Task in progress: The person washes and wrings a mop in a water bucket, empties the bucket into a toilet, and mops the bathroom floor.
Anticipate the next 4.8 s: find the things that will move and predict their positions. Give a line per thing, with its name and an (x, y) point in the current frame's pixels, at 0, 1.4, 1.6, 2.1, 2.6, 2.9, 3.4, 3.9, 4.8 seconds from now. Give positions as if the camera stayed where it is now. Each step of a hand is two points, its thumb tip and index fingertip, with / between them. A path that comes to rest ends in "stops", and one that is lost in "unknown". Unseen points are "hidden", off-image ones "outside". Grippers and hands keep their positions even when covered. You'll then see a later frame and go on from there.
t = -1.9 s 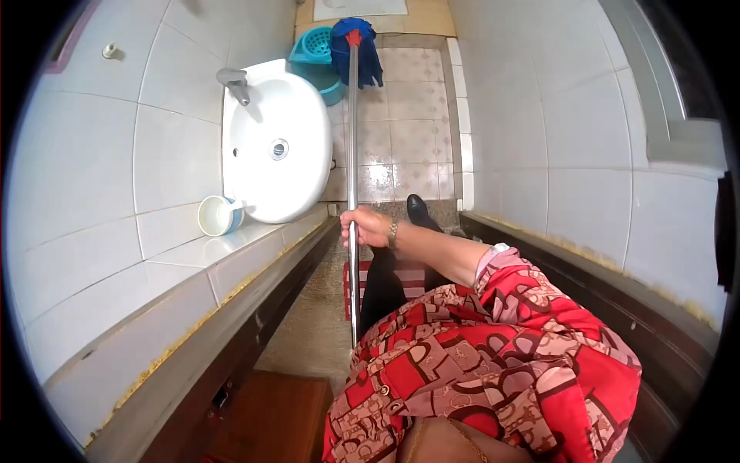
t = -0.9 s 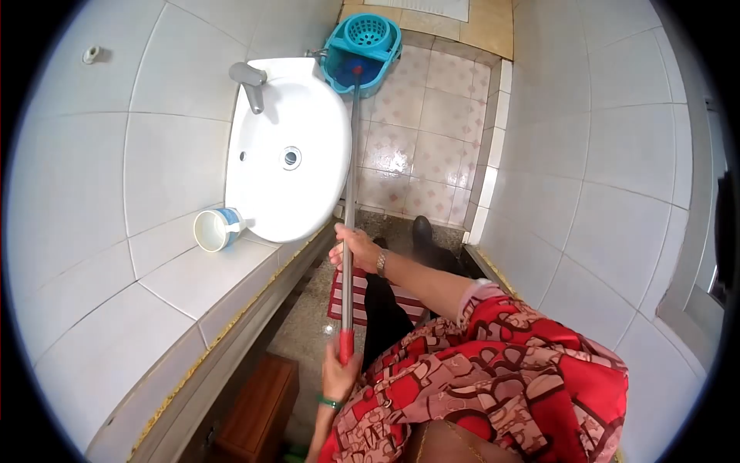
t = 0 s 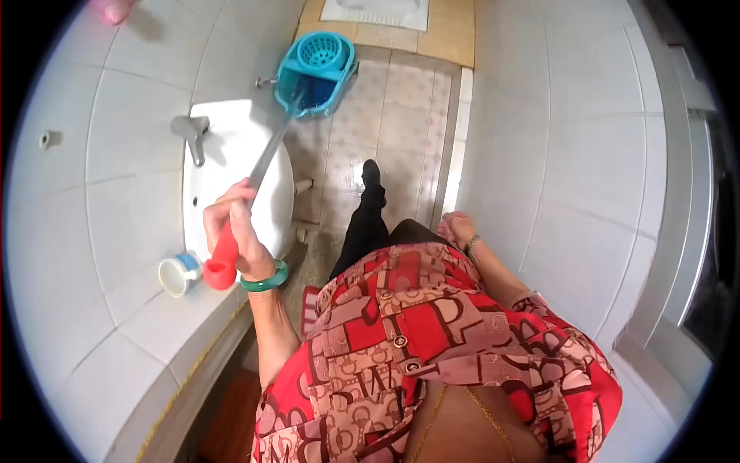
blue cloth mop with metal pole: (269, 154) (308, 85) (312, 90) (304, 84) (300, 61) (326, 74) (305, 61) (294, 60) (276, 53)
small metal tap handle with red cap: (260, 82) (279, 73) stops
left hand: (233, 200)/(241, 203) (270, 134)/(297, 130) (279, 141)/(305, 136) (277, 126)/(302, 125) (251, 10)/(260, 50) (307, 15)/(313, 31) outside/(287, 12) (237, 8)/(261, 12) (220, 4)/(223, 17)
right hand: (445, 214)/(444, 216) (290, 76)/(289, 73) (291, 70)/(287, 73) (312, 73)/(323, 68) (308, 90)/(309, 91) (317, 88)/(316, 87) (302, 81)/(305, 80) (299, 78)/(299, 78) (289, 79)/(291, 82)

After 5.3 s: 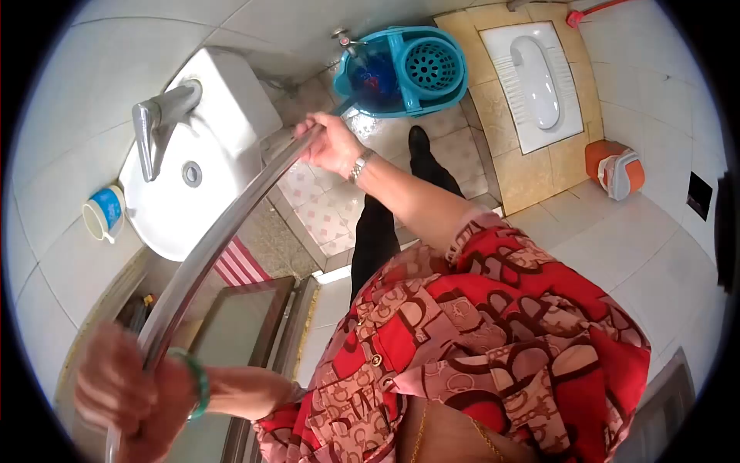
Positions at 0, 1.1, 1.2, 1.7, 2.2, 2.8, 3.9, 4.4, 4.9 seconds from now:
blue cloth mop with metal pole: (269, 175) (283, 163) (315, 156) (303, 175) (298, 170) (309, 150) (254, 252) (281, 245) (292, 235)
left hand: (123, 453)/(139, 427) (115, 462)/(142, 452) (201, 361)/(225, 346) (200, 398)/(232, 383) (190, 354)/(213, 357) (217, 247)/(229, 260) (157, 383)/(162, 388) (193, 349)/(197, 353) (201, 358)/(204, 361)
right hand: (314, 112)/(309, 120) (318, 111)/(324, 115) (336, 100)/(341, 105) (324, 119)/(327, 117) (328, 113)/(331, 112) (333, 104)/(335, 103) (258, 202)/(267, 216) (278, 201)/(287, 215) (294, 185)/(302, 198)

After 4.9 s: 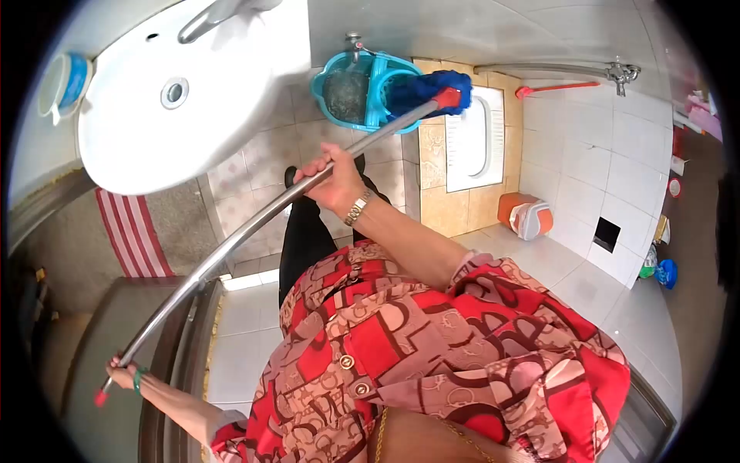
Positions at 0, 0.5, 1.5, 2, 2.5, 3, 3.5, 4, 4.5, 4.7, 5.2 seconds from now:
blue cloth mop with metal pole: (277, 205) (302, 162) (343, 161) (382, 88) (424, 95) (417, 86) (457, 118) (443, 89) (424, 77) (425, 90) (470, 111)
small metal tap handle with red cap: (358, 45) (358, 45) (358, 45) (329, 38) (323, 32) (340, 28) stops
right hand: (325, 143)/(330, 159) (344, 108)/(348, 128) (394, 94)/(393, 107) (415, 59)/(416, 61) (442, 62)/(436, 67) (411, 60)/(409, 67) (413, 86)/(416, 98) (411, 70)/(420, 82) (393, 65)/(397, 72) (396, 70)/(402, 79) (431, 85)/(432, 93)

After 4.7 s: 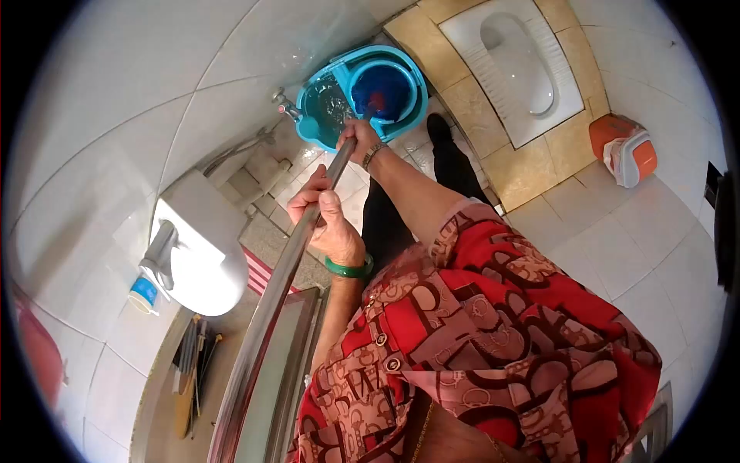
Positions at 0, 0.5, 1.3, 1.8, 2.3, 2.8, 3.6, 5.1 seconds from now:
blue cloth mop with metal pole: (336, 168) (363, 187) (325, 151) (290, 234) (327, 186) (337, 161) (350, 210) (258, 312)
left hand: (319, 190)/(318, 194) (372, 266)/(364, 257) (285, 161)/(299, 170) (213, 335)/(241, 325) (284, 242)/(293, 247) (306, 184)/(308, 203) (324, 278)/(334, 270) (234, 323)/(236, 322)
right hand: (343, 119)/(352, 125) (370, 126)/(373, 135) (347, 117)/(348, 115) (327, 150)/(328, 149) (343, 130)/(350, 131) (344, 121)/(354, 121) (347, 144)/(353, 145) (437, 133)/(425, 146)

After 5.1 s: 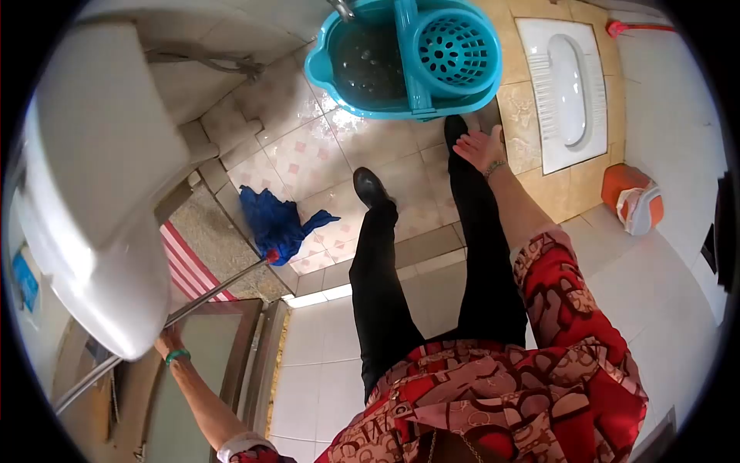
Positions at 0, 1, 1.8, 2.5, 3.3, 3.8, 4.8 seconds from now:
blue cloth mop with metal pole: (191, 307) (567, 240) stops
turquoise mop bucket with wringer: (407, 58) (391, 83) (428, 64) (459, 104) (633, 180) (666, 199) (666, 195)
left hand: (157, 317)/(160, 314) (316, 293)/(313, 293) (500, 125)/(481, 122) (543, 139)/(527, 148) (696, 267)/(691, 256) (697, 229)/(691, 219) (695, 222)/(689, 213)
right hand: (499, 125)/(470, 133) (454, 130)/(438, 124) (509, 136)/(497, 135) (545, 148)/(520, 151) (639, 257)/(626, 252) (671, 259)/(661, 252) (672, 247)/(662, 244)

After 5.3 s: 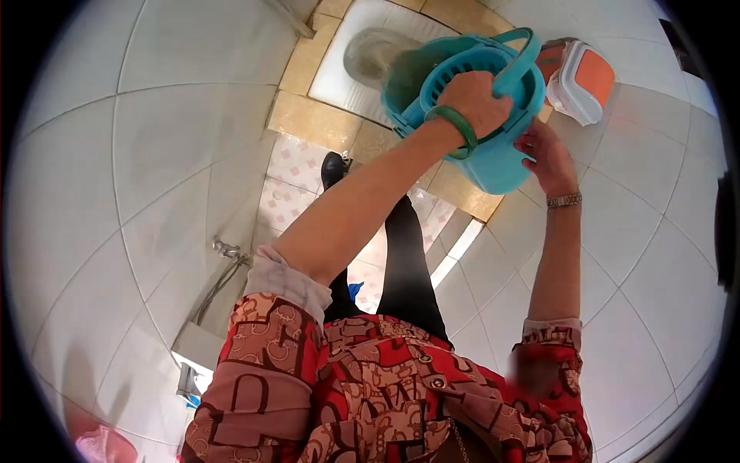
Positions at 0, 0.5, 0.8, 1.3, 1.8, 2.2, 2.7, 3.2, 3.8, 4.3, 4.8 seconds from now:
turquoise mop bucket with wringer: (465, 110) (451, 107) (460, 112) (463, 96) (413, 76) (387, 70) (415, 89) (349, 207) (283, 256) (264, 231) (253, 234)
left hand: (507, 98)/(487, 95) (488, 90)/(471, 90) (484, 100)/(472, 102) (437, 75)/(432, 83) (352, 43)/(358, 66) (333, 66)/(333, 78) (385, 96)/(390, 108) (381, 308)/(371, 297) (307, 283)/(302, 281) (274, 240)/(277, 240) (248, 259)/(264, 254)
right hand: (536, 118)/(528, 133) (527, 107)/(519, 120) (549, 134)/(537, 146) (514, 97)/(508, 113) (390, 51)/(397, 64) (314, 57)/(320, 70) (418, 92)/(417, 105) (489, 188)/(484, 208) (341, 214)/(350, 222) (296, 184)/(304, 179) (262, 220)/(271, 219)

